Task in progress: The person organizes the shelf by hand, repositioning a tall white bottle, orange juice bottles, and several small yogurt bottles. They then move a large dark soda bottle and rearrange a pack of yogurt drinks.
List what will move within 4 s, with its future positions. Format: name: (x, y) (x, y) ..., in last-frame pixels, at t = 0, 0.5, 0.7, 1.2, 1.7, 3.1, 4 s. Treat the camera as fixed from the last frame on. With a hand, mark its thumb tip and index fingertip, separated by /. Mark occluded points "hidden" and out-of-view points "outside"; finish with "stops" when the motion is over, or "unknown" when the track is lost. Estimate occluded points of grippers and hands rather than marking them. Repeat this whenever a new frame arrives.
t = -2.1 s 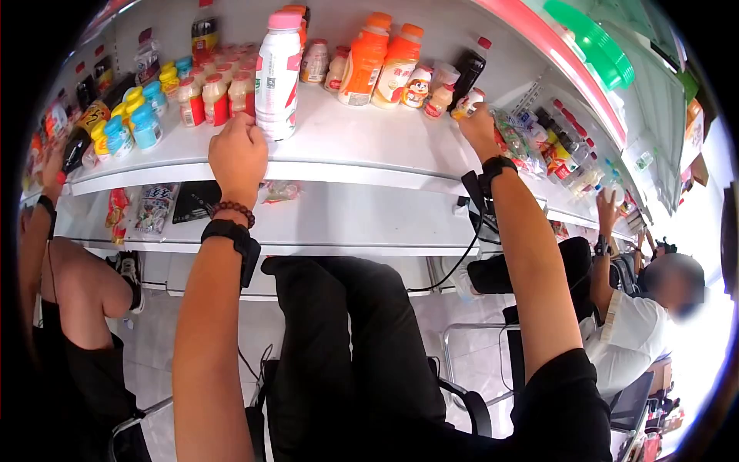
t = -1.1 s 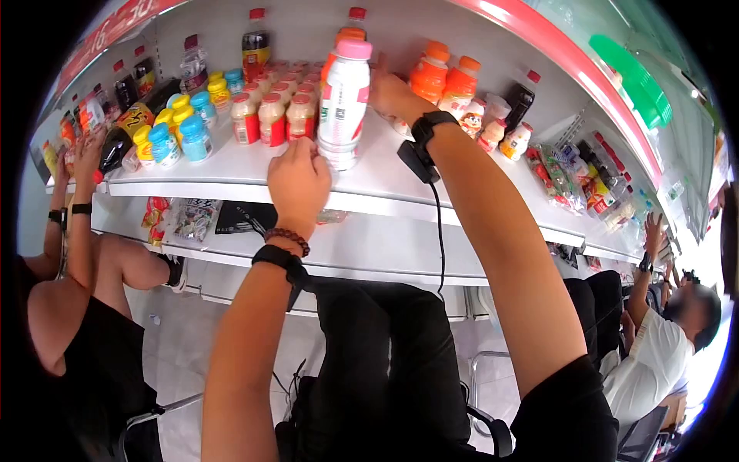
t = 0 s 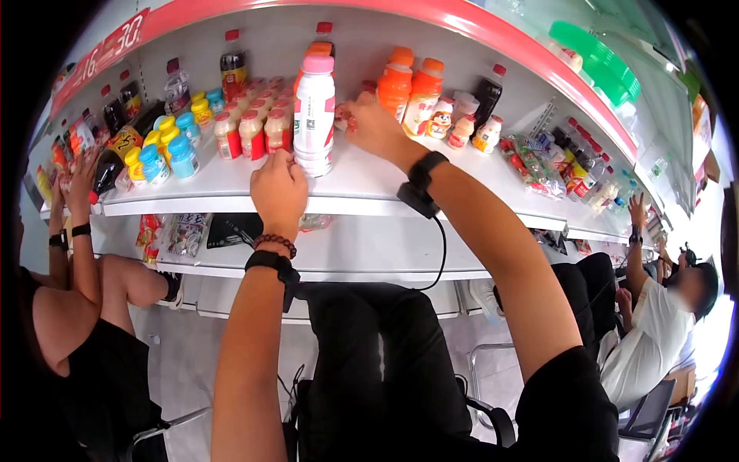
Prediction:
small white yogurt bottle: (342, 118) (445, 140) (449, 133) stops
small beige yogurt bottle with red cap: (368, 89) (368, 89) (368, 89) (361, 101) (398, 140) (430, 132) (430, 132)
small beige yogurt bottle with red cap: hidden hidden hidden hidden (363, 99) (360, 118) (364, 160)
right hand: (349, 128)/(344, 114) (447, 117)/(451, 116) (452, 103)/(455, 99) (353, 111)/(354, 92) (395, 116)/(408, 120) (359, 145)/(357, 132) (388, 177)/(395, 158)

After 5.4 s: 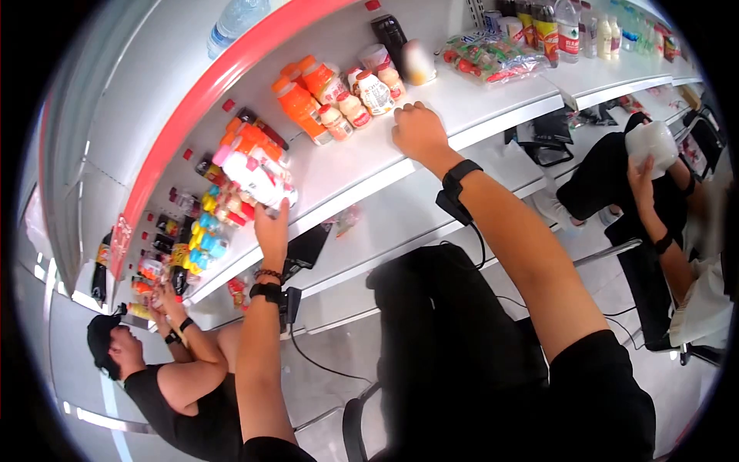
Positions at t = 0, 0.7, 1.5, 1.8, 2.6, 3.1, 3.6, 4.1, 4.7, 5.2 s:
tall white bottle with pink cap: (256, 179) (277, 130) (268, 118) (263, 122) stops
orange juice bottle: (300, 111) (300, 111) (297, 104) (290, 118) (246, 181) stops
orange bottle with cream label: (327, 85) (327, 85) (327, 85) (327, 85) (327, 85) (327, 85) (327, 85) (310, 102) (278, 132) (266, 145)
left hand: (284, 200)/(271, 199) (305, 154)/(298, 163) (326, 121)/(316, 110) (317, 139)/(299, 144) (274, 195)/(252, 205) (271, 232)/(262, 224) (277, 233)/(267, 223) stops
right hand: (397, 128)/(402, 123) (401, 127)/(404, 124) (399, 126)/(402, 124) (399, 127)/(403, 126) (399, 125)/(403, 123) (399, 128)/(402, 123) (296, 75)/(316, 43) (294, 88)/(314, 61) (273, 109)/(292, 87) (272, 115)/(279, 92)

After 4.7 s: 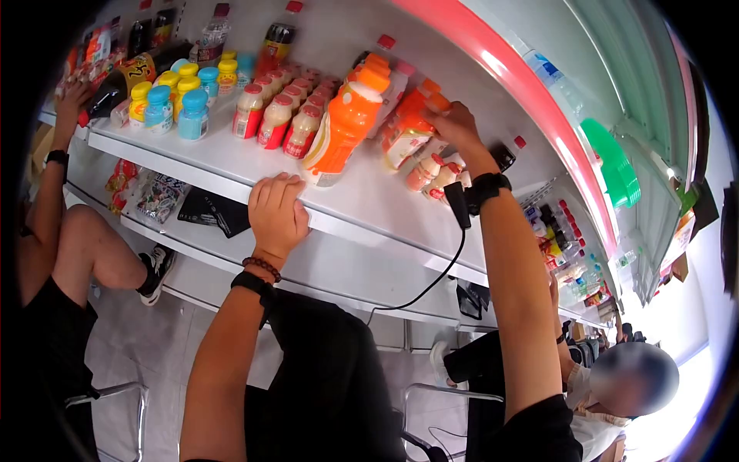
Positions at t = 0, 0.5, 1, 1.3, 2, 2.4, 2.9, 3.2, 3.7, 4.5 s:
orange juice bottle: (410, 107) (410, 107) (416, 96) (418, 97) (426, 92) stops
cream drink bottle with pale cap: hidden hidden hidden hidden (447, 138) (443, 132) (455, 130) (453, 166) (390, 132) (382, 119)
right hand: (421, 109)/(440, 114) (415, 111)/(431, 103) (417, 113)/(424, 101) (422, 112)/(443, 111) (468, 132)/(472, 126) (454, 133)/(464, 112) (478, 115)/(494, 106) (497, 129)/(501, 118) (405, 136)/(412, 122) (387, 206)/(383, 187)

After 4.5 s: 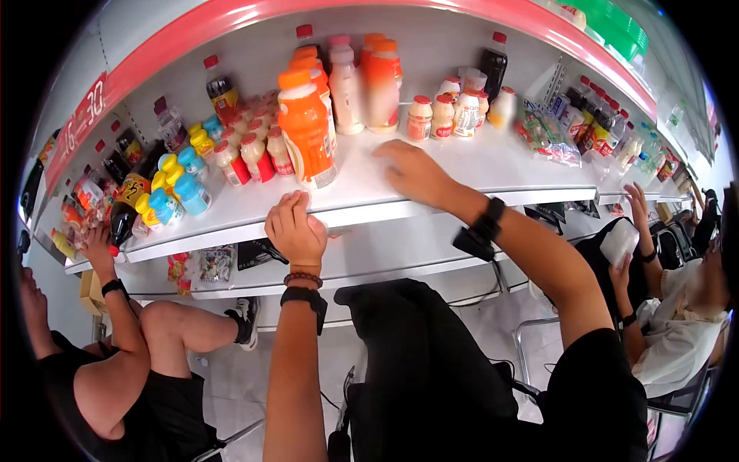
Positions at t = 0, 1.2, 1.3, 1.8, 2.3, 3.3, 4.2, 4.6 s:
right hand: (391, 172)/(378, 157) (458, 157)/(458, 151) (456, 158)/(456, 153) (456, 156)/(458, 154) (454, 157)/(455, 153) (457, 157)/(457, 155) (453, 161)/(454, 148) (455, 157)/(457, 154)

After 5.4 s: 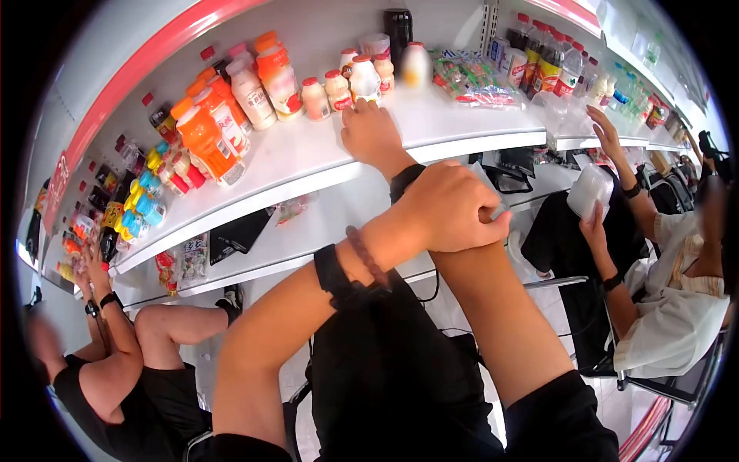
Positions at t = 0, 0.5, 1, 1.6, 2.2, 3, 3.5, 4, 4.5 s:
small beige yogurt bottle with red cap: (338, 91) (338, 91) (338, 91) (315, 90) (298, 99) (308, 95) (310, 95) (314, 95) (318, 94)
small beige yogurt bottle with red cap: (315, 98) (315, 94) (319, 79) (319, 79) (319, 79) hidden hidden (315, 70) (300, 67)
left hand: (497, 218)/(465, 219) (331, 124)/(329, 118) (328, 129)/(322, 117) (333, 122)/(330, 95) (321, 119)/(314, 104) (324, 120)/(317, 102) stops
right hand: (348, 129)/(351, 121) (345, 129)/(349, 116) (344, 130)/(350, 117) (346, 130)/(350, 122) (340, 115)/(339, 108) (330, 84)/(324, 72) (320, 75)/(308, 67) (309, 64)/(310, 60) (316, 61)/(310, 56)

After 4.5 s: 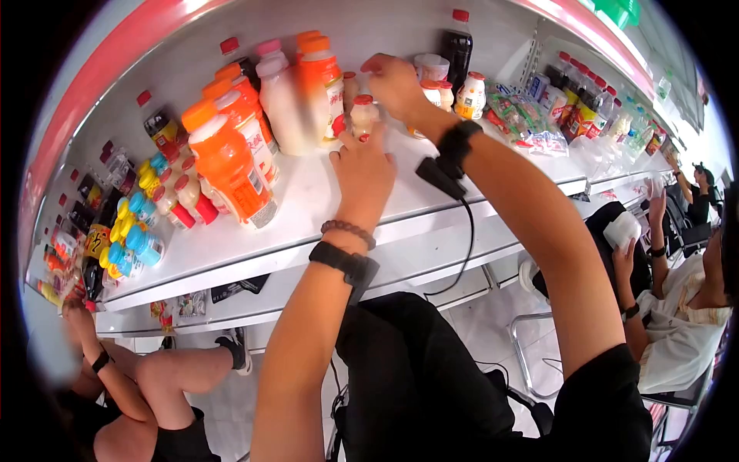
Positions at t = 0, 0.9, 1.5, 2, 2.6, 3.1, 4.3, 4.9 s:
small beige yogurt bottle with red cap: (365, 117) (354, 107) stops
small beige yogurt bottle with red cap: (446, 96) (446, 96) (446, 96) (450, 99) (470, 93) (396, 119) (382, 101) (382, 101)
left hand: (385, 155)/(376, 129) (387, 160)/(376, 144) stops
right hand: (376, 77)/(366, 70) (401, 127)/(406, 106) (442, 120)/(461, 81) (448, 110)/(476, 99) (448, 102)/(474, 87) (390, 142)/(410, 107) (400, 147)/(387, 126) (391, 151)/(382, 136)

